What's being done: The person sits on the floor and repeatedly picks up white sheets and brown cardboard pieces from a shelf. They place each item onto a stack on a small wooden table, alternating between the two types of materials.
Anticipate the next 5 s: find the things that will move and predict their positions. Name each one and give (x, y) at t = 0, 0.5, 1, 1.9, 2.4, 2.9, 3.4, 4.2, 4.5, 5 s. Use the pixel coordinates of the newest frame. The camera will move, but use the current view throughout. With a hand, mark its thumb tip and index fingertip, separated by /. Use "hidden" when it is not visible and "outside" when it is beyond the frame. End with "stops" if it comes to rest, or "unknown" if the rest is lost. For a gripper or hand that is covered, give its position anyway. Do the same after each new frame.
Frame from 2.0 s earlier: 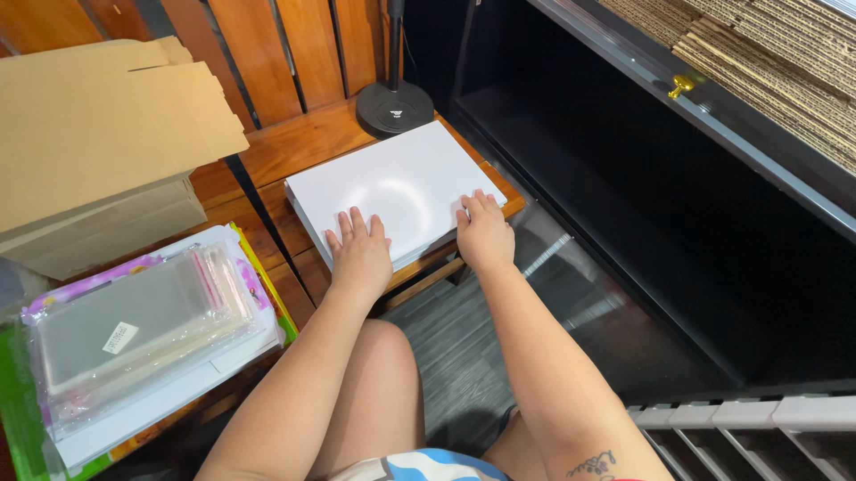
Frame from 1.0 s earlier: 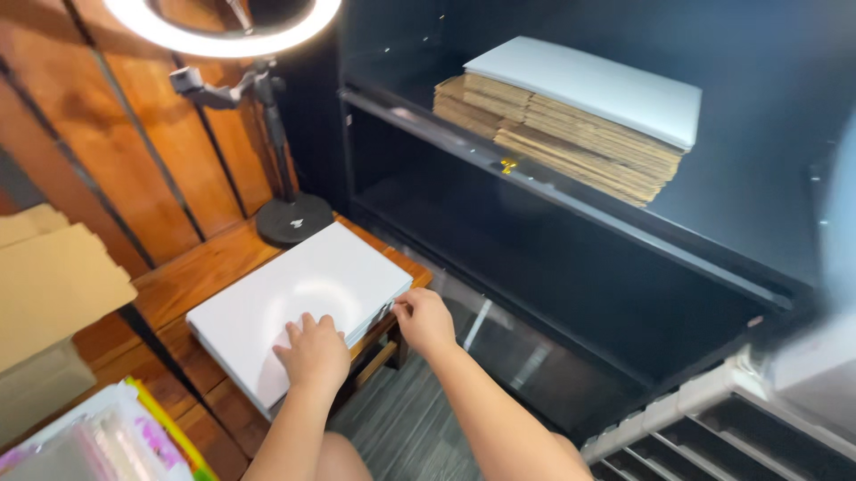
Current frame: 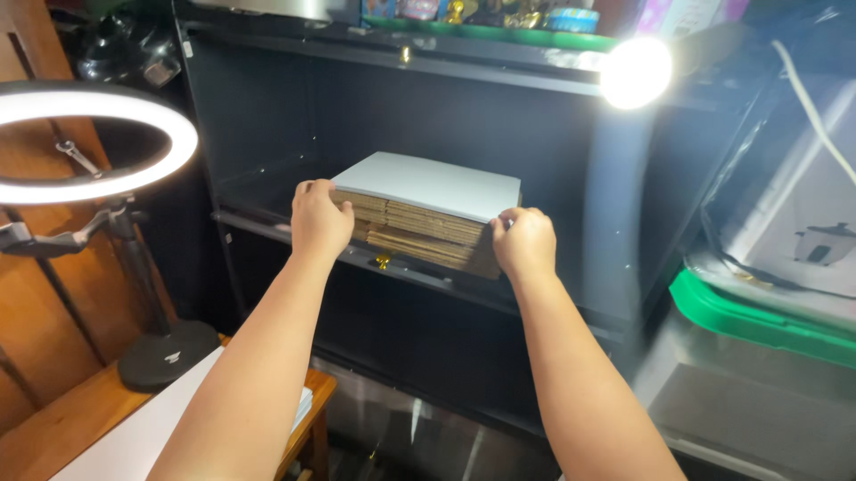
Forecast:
glossy white sheet: (431, 183) (431, 180) (426, 180) (429, 180) (422, 197) (417, 201) (419, 202) (378, 250) (305, 278) (180, 353)
left hand: (345, 204)/(334, 191) (342, 200)/(325, 192) (332, 177)/(330, 169) (397, 183)/(391, 194) (404, 215)/(394, 222) (313, 178)/(313, 194) (329, 196)/(325, 188) (252, 244)/(250, 225) (155, 296)/(150, 277) (3, 425)/outside
right hand: (497, 223)/(503, 220) (497, 222)/(500, 216) (497, 223)/(501, 212) (498, 223)/(508, 210) (526, 221)/(533, 223) (517, 222)/(527, 217) (518, 222)/(527, 215) (496, 256)/(497, 236) (436, 273)/(433, 251) (329, 311)/(329, 287)

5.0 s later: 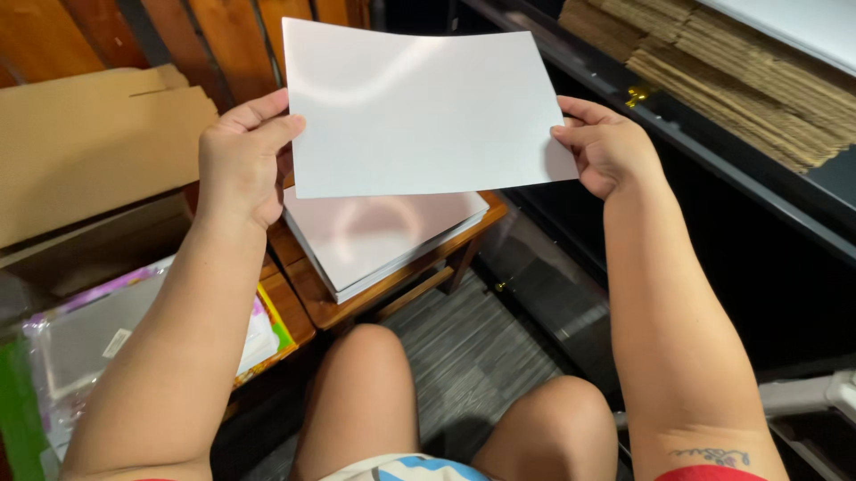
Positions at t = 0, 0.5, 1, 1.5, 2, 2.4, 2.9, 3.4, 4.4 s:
glossy white sheet: (421, 114) (375, 179) (372, 199) (372, 201) (375, 205) (374, 208) (377, 203) stops
left hand: (301, 119)/(289, 98) (293, 219)/(275, 205) (312, 246)/(295, 236) (316, 246)/(300, 237) (317, 247)/(301, 238) (317, 250)/(301, 241) (346, 250)/(347, 233) (378, 251)/(376, 237) (382, 253)/(379, 240)
right hand: (556, 131)/(563, 103) (480, 166)/(477, 145) (464, 176)/(457, 158) (458, 179)/(453, 163) (460, 185)/(454, 171) (462, 192)/(462, 181) (459, 210)/(456, 204) (449, 228)/(450, 213) (449, 229)/(453, 216)

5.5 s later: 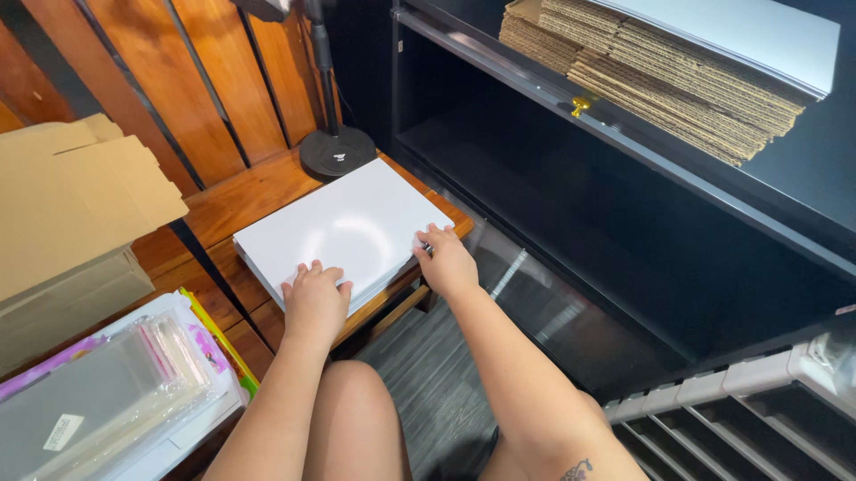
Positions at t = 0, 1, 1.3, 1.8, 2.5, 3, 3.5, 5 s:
glossy white sheet: (729, 29) (729, 29) (729, 29) (729, 29) outside outside (745, 38) (693, 69)
left hand: (346, 283)/(341, 274) (615, 155)/(618, 145) (730, 99)/(772, 56) (736, 112)/(796, 88) (763, 110)/(770, 71) (770, 83)/(773, 63) outside (564, 7)/(562, 17)
right hand: (414, 251)/(417, 236) (843, 102)/(845, 85) (840, 100)/(835, 89) (835, 96)/(830, 86) (832, 72)/(841, 73) (850, 52)/outside outside (852, 124)/(855, 113)

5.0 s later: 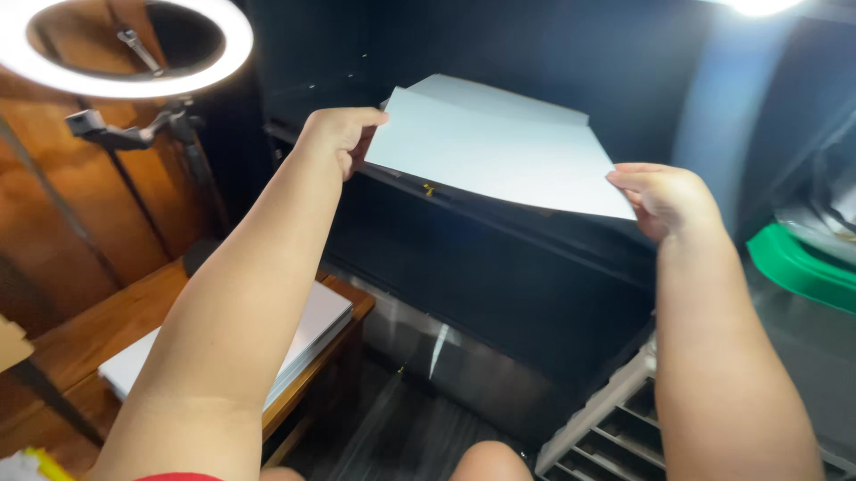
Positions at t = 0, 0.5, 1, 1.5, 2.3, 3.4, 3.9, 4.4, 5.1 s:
glossy white sheet: (488, 154) (365, 189) (237, 294) (216, 331) (213, 341) (213, 343) (207, 347) (197, 349) (219, 341)
left hand: (385, 119)/(387, 125) (207, 187)/(208, 168) (122, 363)/(96, 352) (139, 399)/(119, 396) (146, 410)/(127, 407) (151, 412)/(132, 410) (151, 415)/(132, 409) (184, 410)/(167, 394) (227, 406)/(208, 394)
right hand: (609, 178)/(612, 170) (503, 177)/(508, 162) (347, 237)/(339, 219) (317, 269)/(310, 257) (314, 285)/(307, 274) (321, 286)/(314, 277) (321, 289)/(316, 283) (325, 316)/(326, 314) (338, 336)/(321, 322)

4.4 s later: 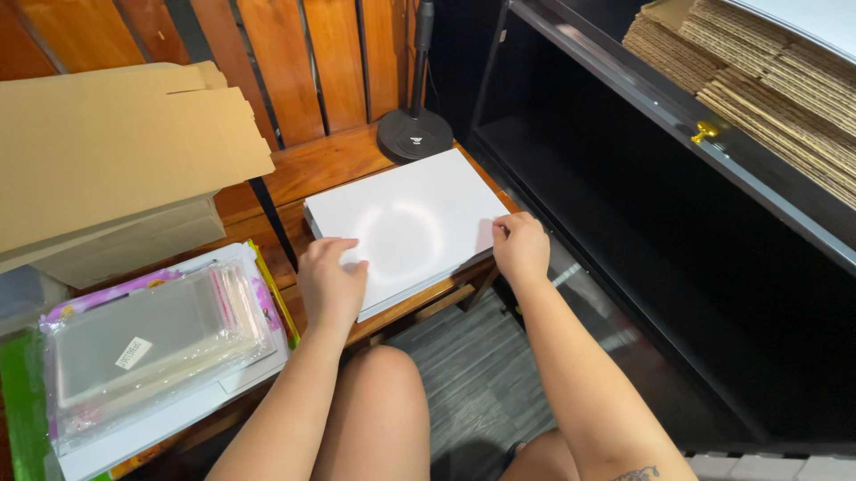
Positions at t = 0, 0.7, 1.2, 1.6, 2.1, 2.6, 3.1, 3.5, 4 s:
glossy white sheet: (407, 226) (431, 225) stops
glossy white sheet: (809, 19) (809, 19) (809, 19) (809, 19) (809, 19) (809, 19) (809, 19) (809, 19) outside
left hand: (362, 267)/(354, 247) (394, 279)/(381, 261) (401, 279)/(381, 261) (402, 281)/(381, 263) (406, 274)/(382, 263) (406, 271)/(383, 262) (554, 146)/(550, 132) (770, 84)/(777, 66) (833, 112)/outside
right hand: (496, 232)/(496, 230) (505, 258)/(490, 237) (509, 272)/(499, 242) (510, 278)/(501, 244) (510, 289)/(502, 238) (542, 248)/(528, 245) outside outside outside

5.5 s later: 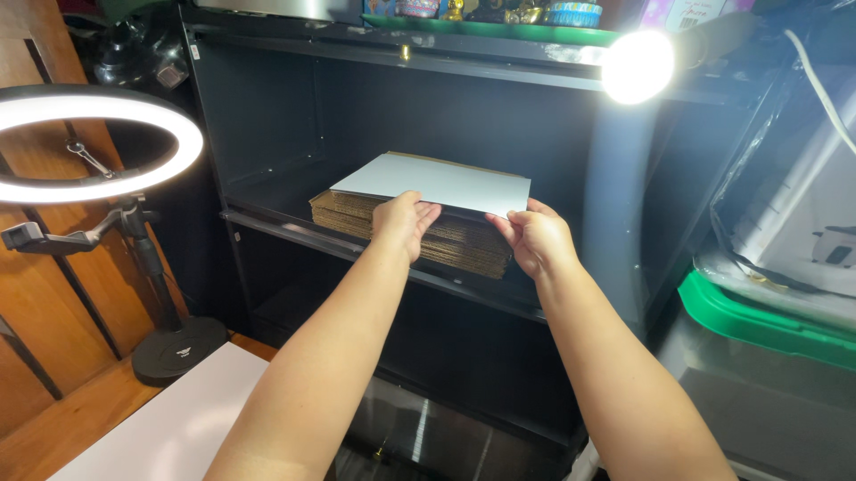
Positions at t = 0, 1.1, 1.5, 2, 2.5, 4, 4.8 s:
glossy white sheet: (435, 183) (418, 220) (392, 228) (233, 291) (132, 389) (184, 458) (185, 462)
left hand: (416, 192)/(413, 202) (311, 212)/(301, 208) (280, 222)/(273, 208) (42, 328)/(46, 295) outside outside outside
right hand: (515, 213)/(529, 200) (520, 227)/(525, 217) (501, 228)/(509, 215) (367, 258)/(363, 229) (263, 319)/(251, 296) (269, 379)/(259, 365) (281, 385)/(280, 377)

